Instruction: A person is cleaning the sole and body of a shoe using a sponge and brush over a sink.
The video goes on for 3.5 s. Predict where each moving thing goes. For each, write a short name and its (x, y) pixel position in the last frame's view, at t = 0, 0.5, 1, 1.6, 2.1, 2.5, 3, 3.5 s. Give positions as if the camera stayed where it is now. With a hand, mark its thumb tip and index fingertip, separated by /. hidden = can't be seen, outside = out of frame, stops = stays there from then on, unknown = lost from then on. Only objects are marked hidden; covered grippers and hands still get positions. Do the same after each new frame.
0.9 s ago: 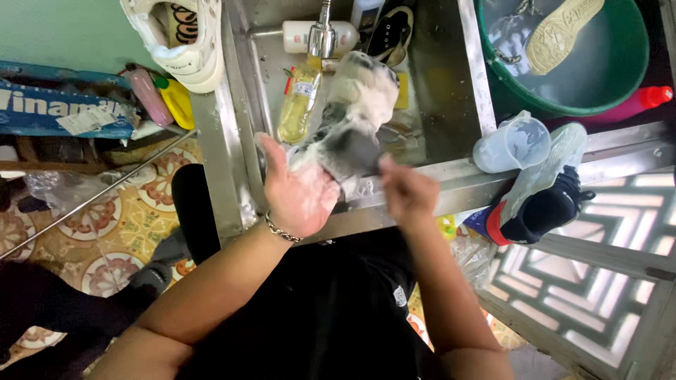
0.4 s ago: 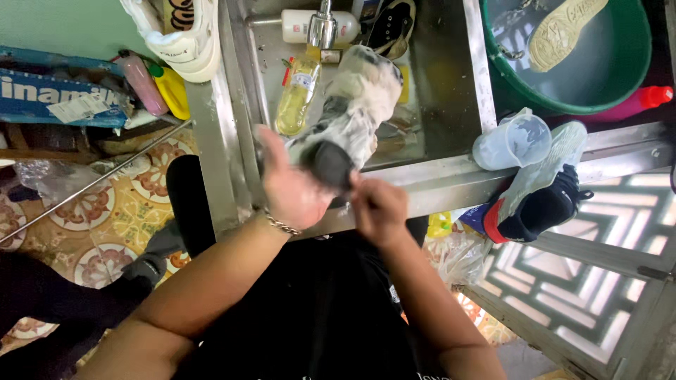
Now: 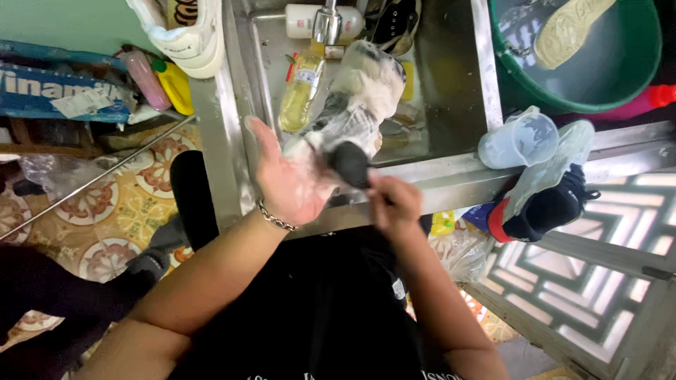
soapy black-and-white sneaker: (355, 106) (357, 113) (341, 105) (343, 105) (379, 135) (387, 93) (385, 83) (374, 83)
black scrub brush: (353, 167) (379, 137) (363, 168) (355, 165) (386, 127) (410, 99) (438, 66) (428, 63)
left hand: (256, 127)/(331, 137) (276, 139)/(362, 119) (229, 128)/(334, 104) (227, 115)/(336, 101) (350, 171)/(358, 174) (316, 62)/(311, 14) outside outside
right hand: (368, 190)/(367, 186) (390, 167)/(387, 157) (376, 187)/(379, 176) (365, 186)/(366, 176) (403, 118)/(387, 111) (399, 86)/(410, 87) (398, 63)/(411, 76) (395, 70)/(406, 70)

